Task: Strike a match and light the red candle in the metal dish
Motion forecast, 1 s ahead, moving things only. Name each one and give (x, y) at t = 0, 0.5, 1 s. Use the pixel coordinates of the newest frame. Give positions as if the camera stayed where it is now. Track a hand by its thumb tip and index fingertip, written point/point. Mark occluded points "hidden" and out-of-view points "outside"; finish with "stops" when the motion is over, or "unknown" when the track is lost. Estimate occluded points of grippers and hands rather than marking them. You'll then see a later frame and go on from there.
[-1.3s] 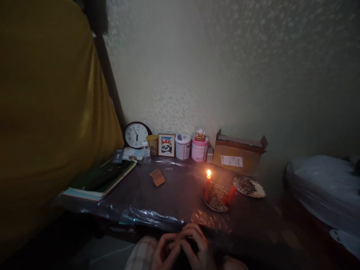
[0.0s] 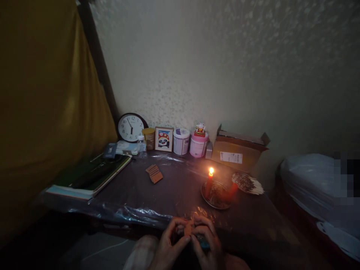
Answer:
right hand: (193, 234)/(191, 235) (194, 235)/(194, 223) (192, 236)/(194, 221)

